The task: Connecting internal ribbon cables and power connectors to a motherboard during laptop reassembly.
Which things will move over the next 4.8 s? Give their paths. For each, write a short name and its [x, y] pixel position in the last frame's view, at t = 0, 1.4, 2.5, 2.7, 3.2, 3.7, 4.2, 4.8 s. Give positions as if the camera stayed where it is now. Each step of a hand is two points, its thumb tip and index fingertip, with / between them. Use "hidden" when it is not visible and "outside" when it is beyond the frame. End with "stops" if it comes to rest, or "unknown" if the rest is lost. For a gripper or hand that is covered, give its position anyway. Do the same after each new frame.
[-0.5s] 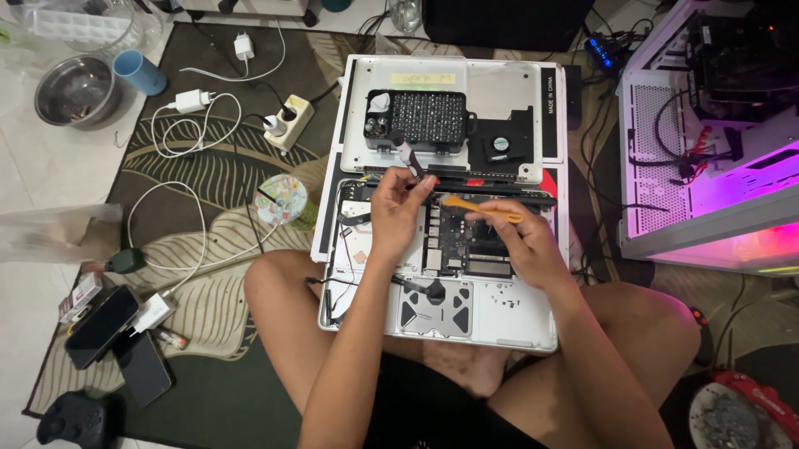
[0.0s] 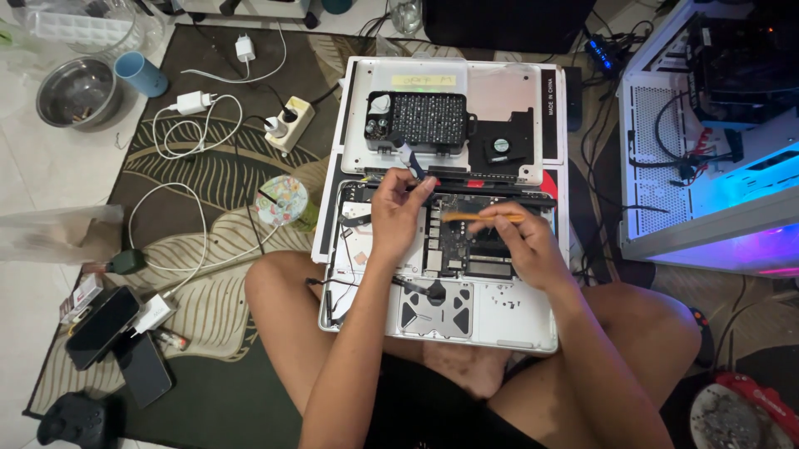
small orange-handled brush: [481, 217] [481, 213] [479, 213] [478, 219] [483, 208] [484, 200] [492, 210] [519, 208]
right hand: [498, 219]/[479, 217] [503, 215]/[479, 212] [517, 214]/[475, 210] [523, 213]/[477, 216] [527, 205]/[488, 206] [523, 200]/[488, 201] [532, 203]/[497, 209] [561, 197]/[522, 205]

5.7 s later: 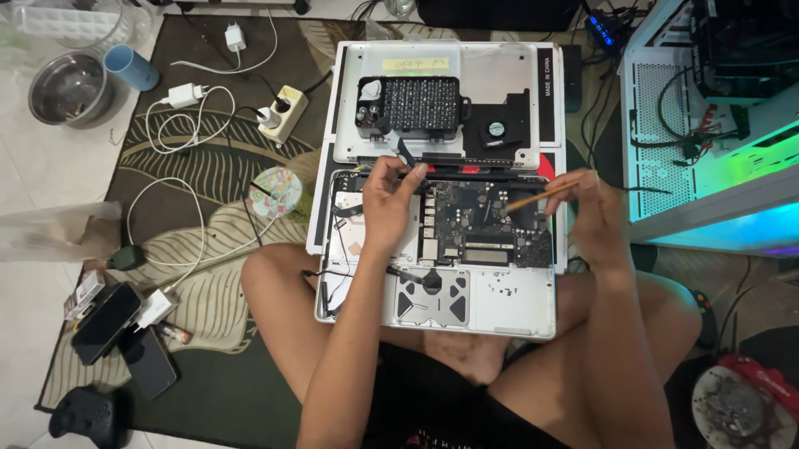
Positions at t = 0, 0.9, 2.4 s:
small orange-handled brush: [539, 197] [547, 184] [590, 176]
right hand: [592, 172]/[545, 188] [590, 175]/[551, 182] [626, 169]/[604, 170]

